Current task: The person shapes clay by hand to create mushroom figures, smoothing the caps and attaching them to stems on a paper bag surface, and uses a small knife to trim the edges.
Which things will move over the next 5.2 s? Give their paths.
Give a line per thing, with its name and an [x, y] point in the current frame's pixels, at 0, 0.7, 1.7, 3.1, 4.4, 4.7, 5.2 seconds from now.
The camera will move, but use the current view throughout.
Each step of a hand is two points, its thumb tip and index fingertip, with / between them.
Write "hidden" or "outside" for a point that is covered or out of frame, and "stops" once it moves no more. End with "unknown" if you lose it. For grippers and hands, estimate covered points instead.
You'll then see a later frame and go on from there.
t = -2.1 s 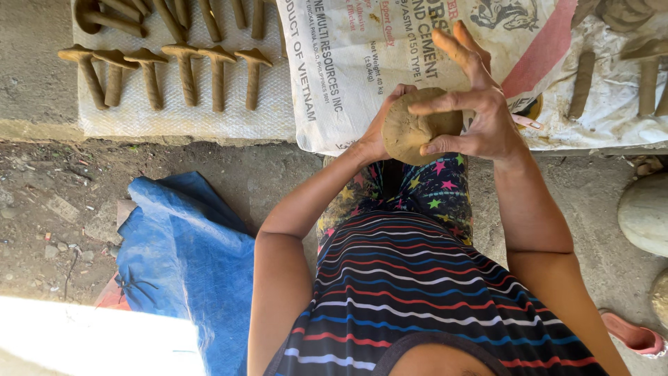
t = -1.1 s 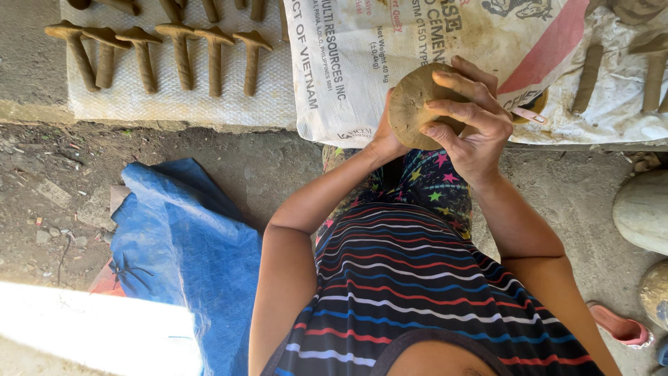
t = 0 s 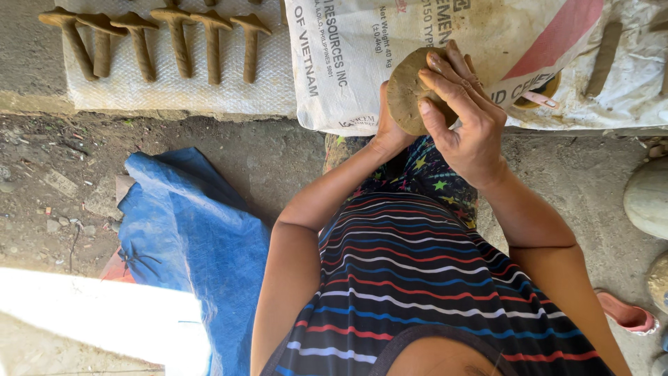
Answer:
clay mushroom: [421, 92] [425, 106] [438, 153] [430, 112] [427, 108] [435, 116] [431, 129]
left hand: [440, 104]/[434, 92] [419, 106]/[424, 90] [453, 168]/[472, 133] [442, 126]/[449, 98] [437, 118]/[434, 109] [436, 123]/[442, 100] [456, 148]/[451, 105]
right hand: [415, 103]/[426, 73] [416, 143]/[438, 74] [456, 179]/[421, 128] [431, 179]/[417, 142] [457, 85]/[455, 68] [437, 156]/[444, 105] [453, 163]/[447, 136]

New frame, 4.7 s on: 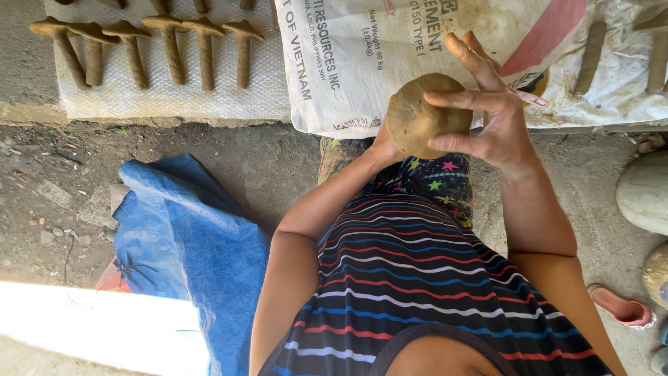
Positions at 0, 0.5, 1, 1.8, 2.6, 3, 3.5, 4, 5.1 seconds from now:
clay mushroom: [428, 115] [425, 128] [428, 128] [443, 126] [442, 123] [439, 113] [434, 114] [438, 97] [445, 93]
left hand: [430, 121]/[435, 99] [450, 145]/[444, 104] [452, 152]/[450, 110] [455, 150]/[460, 115] [460, 134]/[458, 117] [453, 109]/[456, 93] [440, 110]/[431, 101] [453, 116]/[449, 68] [434, 87]/[458, 92]
right hand: [432, 154]/[436, 104] [447, 161]/[440, 134] [438, 155]/[460, 115] [444, 155]/[459, 124] [427, 169]/[462, 84] [436, 127]/[479, 66] [428, 162]/[443, 82] [440, 118]/[444, 75] [453, 55]/[450, 39]

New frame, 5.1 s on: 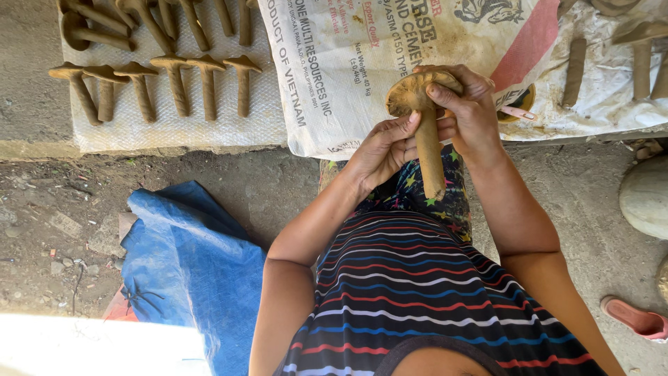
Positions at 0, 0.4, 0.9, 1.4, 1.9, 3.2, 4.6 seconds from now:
clay mushroom: [426, 117] [429, 116] [429, 117] [432, 107] [430, 113] [429, 110] [434, 104]
left hand: [415, 113]/[439, 116] [415, 114]/[442, 117] [416, 116]/[435, 115] [416, 103]/[441, 103] [407, 98]/[447, 99] [412, 105]/[437, 103] [415, 102]/[437, 101]
right hand: [430, 84]/[426, 70] [442, 74]/[429, 79] [434, 97]/[433, 70] [453, 62]/[417, 63] [460, 83]/[434, 54] [438, 75]/[432, 60] [461, 55]/[440, 52]

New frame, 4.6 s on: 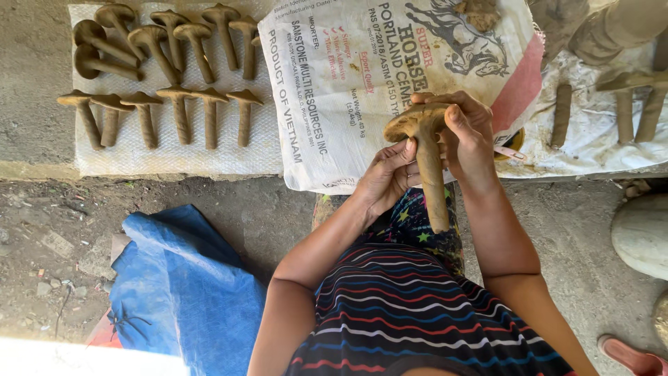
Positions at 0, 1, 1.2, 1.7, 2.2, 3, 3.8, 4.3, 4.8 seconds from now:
right hand: [451, 106]/[432, 101] [438, 118]/[437, 101] [445, 136]/[423, 99] [445, 118]/[427, 107] [425, 120]/[430, 104] [431, 128]/[426, 97] [426, 115]/[421, 104] [432, 111]/[418, 110] [427, 132]/[416, 108]

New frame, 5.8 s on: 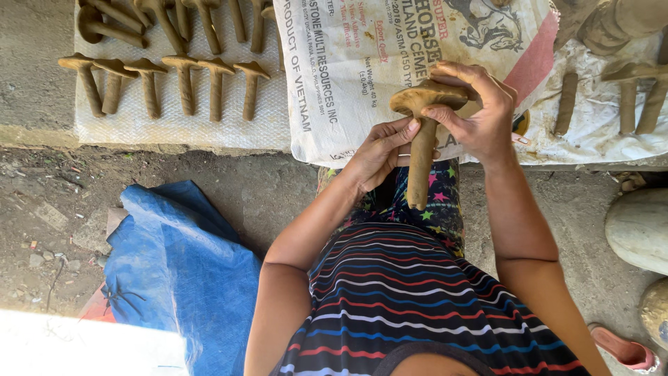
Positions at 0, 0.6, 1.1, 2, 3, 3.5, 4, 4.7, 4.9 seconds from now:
clay mushroom: [426, 125] [425, 125] [420, 132] [413, 129] [420, 150] [422, 154] [423, 161] [408, 132] [408, 126]
left hand: [411, 120]/[432, 121] [425, 149]/[425, 130] [436, 149]/[428, 133] [431, 137]/[423, 114] [435, 171]/[436, 135] [435, 178]/[439, 141] [435, 178]/[443, 148] [424, 151]/[426, 129] [426, 148]/[427, 127]
right hand: [429, 105]/[445, 69] [448, 132]/[454, 96] [404, 167]/[422, 123] [400, 143]/[440, 123] [435, 182]/[432, 156] [439, 189]/[430, 167] [470, 135]/[414, 127] [418, 196]/[438, 159] [389, 193]/[458, 146]

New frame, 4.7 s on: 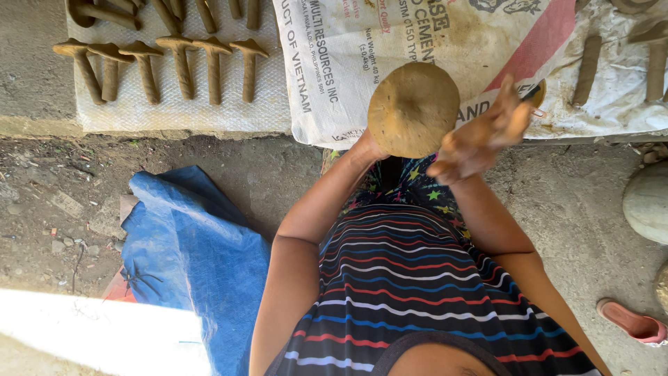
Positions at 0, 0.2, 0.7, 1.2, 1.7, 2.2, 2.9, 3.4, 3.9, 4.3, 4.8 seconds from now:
clay mushroom: [413, 111] [413, 104] [413, 110] [412, 94] [425, 111] [424, 115] [424, 107] [423, 108] [410, 113] [411, 114] [427, 88]
left hand: [431, 130]/[433, 106] [433, 127]/[435, 104] [430, 121]/[429, 102] [427, 126]/[422, 106] [439, 129]/[432, 108] [440, 132]/[433, 115] [437, 125]/[425, 107] [435, 116]/[426, 97] [419, 107]/[418, 91] [418, 107]/[418, 98] [411, 87]/[437, 76]
right hand: [422, 181]/[443, 142] [391, 179]/[465, 126] [446, 141]/[459, 89] [398, 140]/[455, 73] [418, 145]/[435, 106] [423, 149]/[439, 102] [408, 162]/[417, 135] [402, 130]/[459, 96] [403, 142]/[447, 57] [413, 129]/[444, 70] [532, 107]/[494, 76]

